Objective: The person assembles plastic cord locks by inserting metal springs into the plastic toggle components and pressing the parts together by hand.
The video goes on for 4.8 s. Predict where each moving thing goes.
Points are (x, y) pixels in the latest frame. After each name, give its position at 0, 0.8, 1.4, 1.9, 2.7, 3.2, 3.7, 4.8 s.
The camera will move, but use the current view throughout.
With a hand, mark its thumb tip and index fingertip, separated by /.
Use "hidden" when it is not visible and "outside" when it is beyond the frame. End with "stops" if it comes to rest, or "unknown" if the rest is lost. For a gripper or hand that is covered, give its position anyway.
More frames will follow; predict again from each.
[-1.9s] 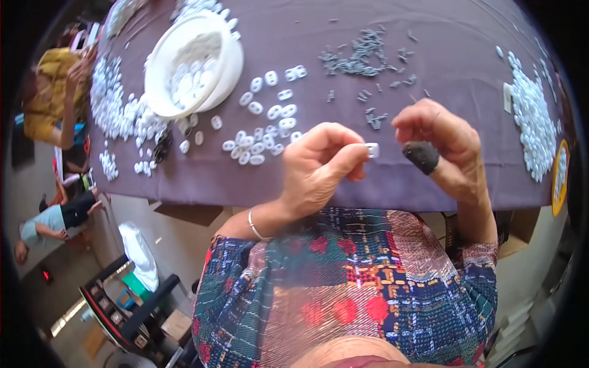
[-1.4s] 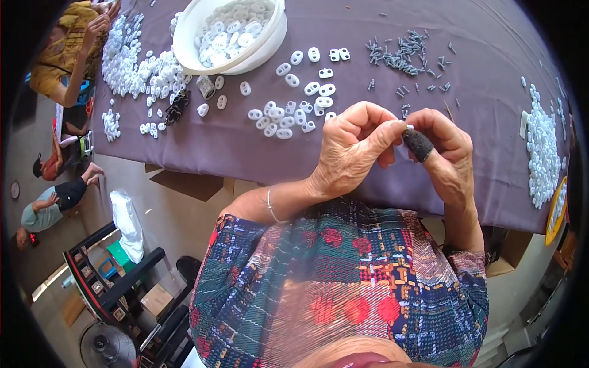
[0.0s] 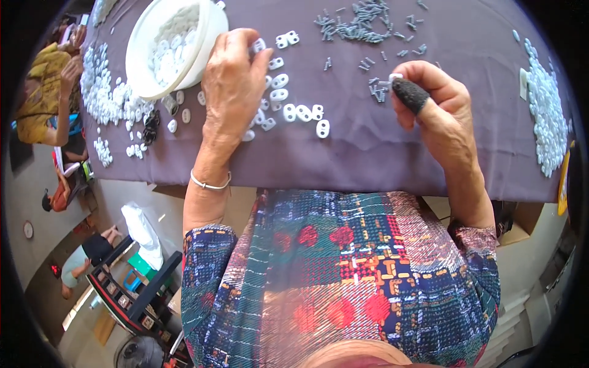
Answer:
white two-hole cord lock plunger: (396, 79) (388, 84) (390, 90) (389, 93) (381, 106) (379, 104) (383, 103) (395, 92)
white oval cord lock housing: (259, 45) (352, 86) (363, 93) (364, 97) (346, 98) (342, 97) (345, 102) (356, 89)
small metal coil spring: (384, 84) (377, 88) (380, 93) (380, 100) hidden hidden hidden (383, 94)
left hand: (264, 51)/(255, 38) (346, 81)/(347, 79) (354, 82)/(358, 85) (355, 87)/(358, 88) (363, 94)/(368, 101) (364, 95)/(365, 101) (370, 104)/(372, 97) (338, 76)/(357, 79)
right hand: (401, 83)/(392, 80) (398, 85)/(387, 85) (401, 88)/(390, 88) (401, 91)/(392, 91) (402, 117)/(393, 93) (397, 115)/(390, 86) (397, 117)/(395, 101) (408, 101)/(400, 90)

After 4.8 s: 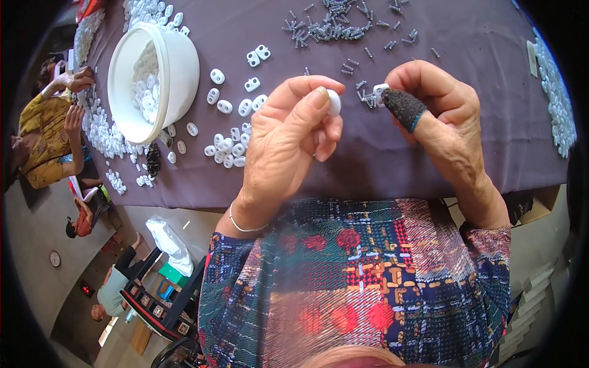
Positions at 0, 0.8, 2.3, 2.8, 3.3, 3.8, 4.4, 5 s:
white two-hole cord lock plunger: (380, 93) (374, 97) (361, 108) (358, 110) (355, 110) (357, 106) hidden hidden
white oval cord lock housing: (332, 102) (337, 107) (354, 116) (353, 119) (353, 118) (350, 112) (361, 120) (358, 130)
left hand: (310, 90)/(334, 88) (333, 107)/(335, 86) (347, 117)/(344, 101) (343, 118)/(344, 106) (347, 117)/(346, 107) (337, 106)/(336, 97) (348, 117)/(348, 112) (350, 129)/(352, 128)
right hand: (396, 102)/(386, 90) (391, 104)/(383, 93) (381, 114)/(373, 111) (376, 113)/(369, 113) (374, 113)/(364, 113) (365, 131)/(366, 95) (366, 142)/(380, 122) (357, 150)/(368, 125)

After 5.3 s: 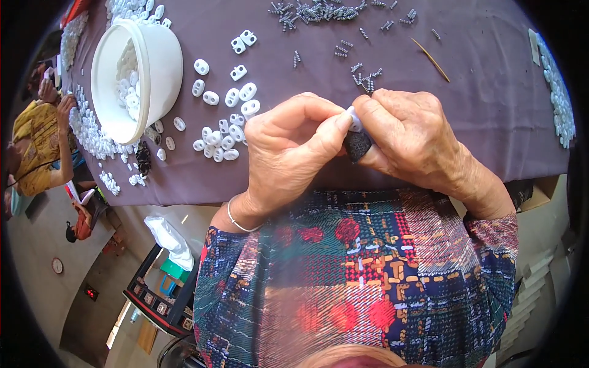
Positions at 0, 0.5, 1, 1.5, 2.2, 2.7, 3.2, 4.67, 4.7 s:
white oval cord lock housing: (353, 120) (352, 125) (188, 101) hidden hidden hidden hidden hidden hidden
white two-hole cord lock plunger: (238, 72) (238, 72) (238, 72) (238, 72) (256, 71) (301, 89) (354, 117) (370, 78) (368, 80)
left hand: (346, 118)/(347, 118) (345, 124)/(345, 123) (169, 116)/(173, 106) (217, 83)/(202, 78) (259, 77)/(245, 72) (327, 157)/(348, 149) (340, 130)/(334, 116) (293, 66)/(280, 60) (294, 69)/(282, 63)
right hand: (355, 137)/(365, 114) (351, 143)/(361, 122) (368, 114)/(362, 72) (378, 98)/(357, 75) (369, 102)/(356, 79) (349, 126)/(350, 127) (361, 97)/(359, 104) (389, 80)/(376, 69) (387, 83)/(373, 72)

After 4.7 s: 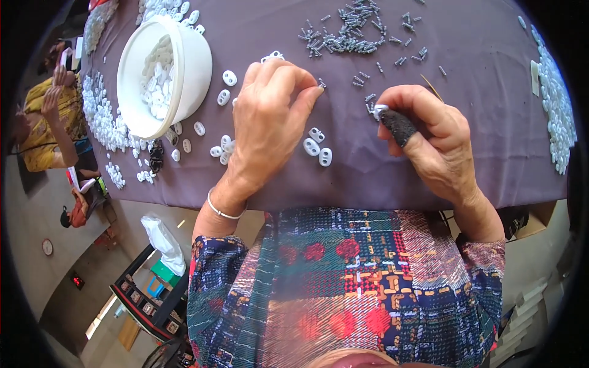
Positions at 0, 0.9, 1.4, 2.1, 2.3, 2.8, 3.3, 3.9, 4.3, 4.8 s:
white two-hole cord lock plunger: (380, 110) (362, 130) (361, 131) (359, 126) (359, 130) (359, 127) (358, 122) (366, 117) stops
small metal coil spring: (322, 83) (358, 135) (359, 135) (355, 131) (356, 132) (356, 128) (353, 123) (350, 119) (346, 122) (352, 125)
left hand: (313, 92)/(304, 85) (344, 137)/(338, 112) (348, 140)/(343, 115) (346, 133)/(340, 111) (347, 133)/(341, 109) (352, 137)/(346, 107) (350, 129)/(342, 104) (343, 127)/(344, 110) (341, 126)/(339, 108) (342, 130)/(344, 115)
right hand: (396, 114)/(385, 103) (381, 134)/(369, 132) (386, 134)/(369, 129) (380, 135)/(362, 126) (385, 139)/(365, 132) (383, 128)/(368, 124) (382, 132)/(369, 126) (382, 124)/(373, 123) (391, 127)/(375, 123) (383, 126)/(374, 122)

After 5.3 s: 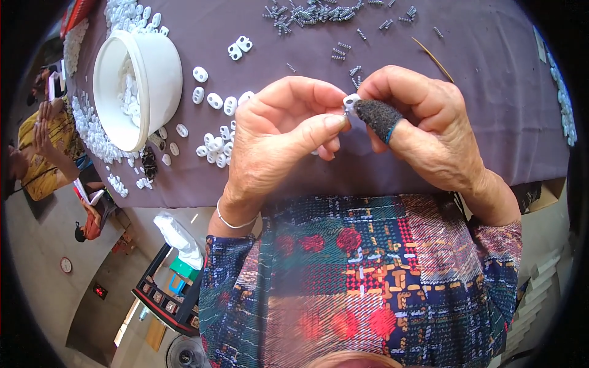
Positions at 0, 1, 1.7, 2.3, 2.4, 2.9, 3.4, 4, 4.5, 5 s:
white two-hole cord lock plunger: (352, 103) (352, 107) (351, 102) (350, 105) (352, 99) (353, 94) (351, 96) (357, 88) (353, 95) (352, 92)
small metal coil spring: (347, 113) (346, 115) hidden hidden hidden (343, 103) stops
left hand: (340, 120)/(339, 97) (337, 115)/(339, 96) (337, 112)/(338, 91) (338, 113)/(330, 89) (338, 111)/(330, 84) (340, 111)/(330, 79) (340, 106)/(329, 81) (337, 111)/(329, 86) (341, 107)/(334, 97) (338, 115)/(330, 99)
right hand: (371, 110)/(364, 107) (379, 114)/(368, 108) (377, 109)/(366, 106) (377, 110)/(365, 108) (378, 106)/(364, 105) (391, 116)/(367, 105) (385, 107)/(365, 102) (388, 106)/(366, 99) (386, 104)/(369, 92) (390, 111)/(369, 96)

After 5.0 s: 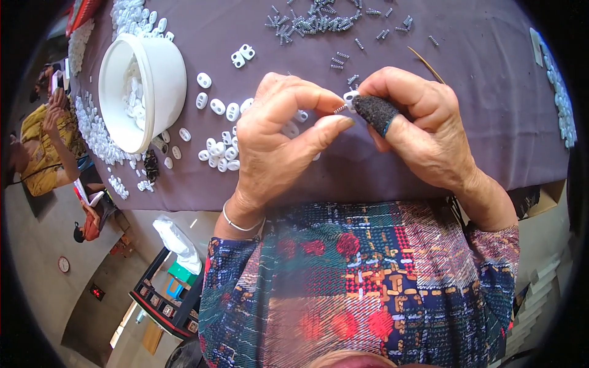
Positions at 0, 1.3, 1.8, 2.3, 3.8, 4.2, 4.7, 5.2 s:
white two-hole cord lock plunger: (352, 100) (351, 99) (364, 88) (372, 83) (356, 96) (355, 101) (354, 102) (350, 93)
small metal coil spring: (341, 109) (339, 108) (325, 92) (312, 78) (346, 101) hidden hidden hidden
left hand: (337, 122)/(330, 107) (339, 125)/(329, 106) (324, 112)/(315, 101) (309, 92)/(304, 78) (336, 105)/(324, 82) (340, 107)/(328, 86) (338, 115)/(330, 98) (334, 103)/(333, 94)
right hand: (387, 119)/(368, 105) (376, 105)/(361, 102) (392, 100)/(373, 90) (384, 88)/(377, 84) (389, 109)/(371, 95) (385, 111)/(372, 96) (377, 114)/(364, 108) (371, 105)/(357, 97)

